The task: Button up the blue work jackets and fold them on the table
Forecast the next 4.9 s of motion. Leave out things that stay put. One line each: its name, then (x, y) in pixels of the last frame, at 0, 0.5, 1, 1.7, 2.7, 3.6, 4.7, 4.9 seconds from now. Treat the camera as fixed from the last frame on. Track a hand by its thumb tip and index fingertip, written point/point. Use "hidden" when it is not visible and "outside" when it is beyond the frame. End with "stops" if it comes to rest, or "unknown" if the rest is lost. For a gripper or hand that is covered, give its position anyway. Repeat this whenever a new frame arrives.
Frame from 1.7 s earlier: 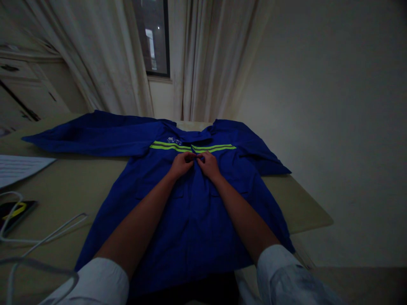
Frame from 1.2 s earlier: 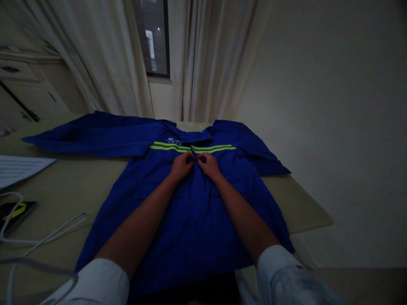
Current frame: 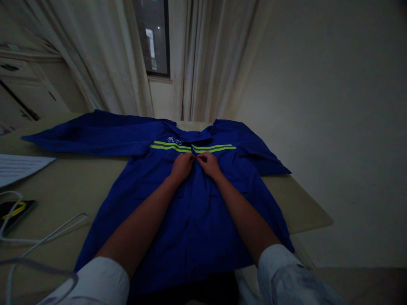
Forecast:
left hand: (192, 159)/(196, 161) (192, 159)/(195, 160) (192, 158)/(193, 158) (194, 159)/(194, 157) (191, 160)/(195, 155) (195, 159)/(194, 156) (194, 153)/(191, 151) (195, 154)/(191, 152)

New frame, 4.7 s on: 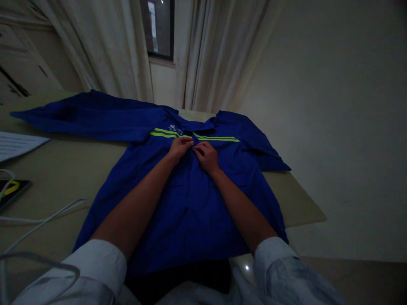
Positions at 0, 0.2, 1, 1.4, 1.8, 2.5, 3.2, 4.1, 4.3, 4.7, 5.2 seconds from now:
left hand: (197, 143)/(193, 141) (197, 144)/(193, 142) (188, 159)/(191, 156) (193, 172)/(196, 172) (194, 172)/(195, 173) (195, 167)/(195, 168) (197, 168)/(195, 169) (196, 165)/(196, 167) (195, 164)/(196, 166) (195, 168)/(198, 168) (197, 170)/(199, 169)
right hand: (194, 148)/(193, 149) (193, 147)/(199, 145) (203, 169)/(202, 164) (204, 163)/(202, 161) (203, 167)/(202, 166) (201, 169)/(200, 169) (200, 168)/(198, 168) stops

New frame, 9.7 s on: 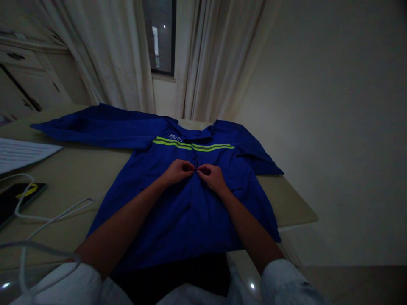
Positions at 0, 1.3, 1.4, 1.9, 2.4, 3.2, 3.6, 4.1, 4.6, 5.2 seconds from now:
left hand: (194, 173)/(195, 171) (195, 172)/(193, 165) (196, 171)/(193, 165) (195, 168)/(191, 163) (195, 169)/(191, 164) (193, 176)/(195, 174) (199, 206)/(200, 203) (192, 202)/(197, 204) (196, 200)/(200, 202) (197, 199)/(199, 199)
right hand: (197, 172)/(196, 171) (196, 172)/(196, 172) (196, 172)/(196, 172) (196, 171)/(194, 173) (193, 176)/(198, 171) (205, 202)/(205, 196) (215, 199)/(212, 194) (209, 197)/(209, 192) (204, 199)/(206, 191) (203, 201)/(207, 197)

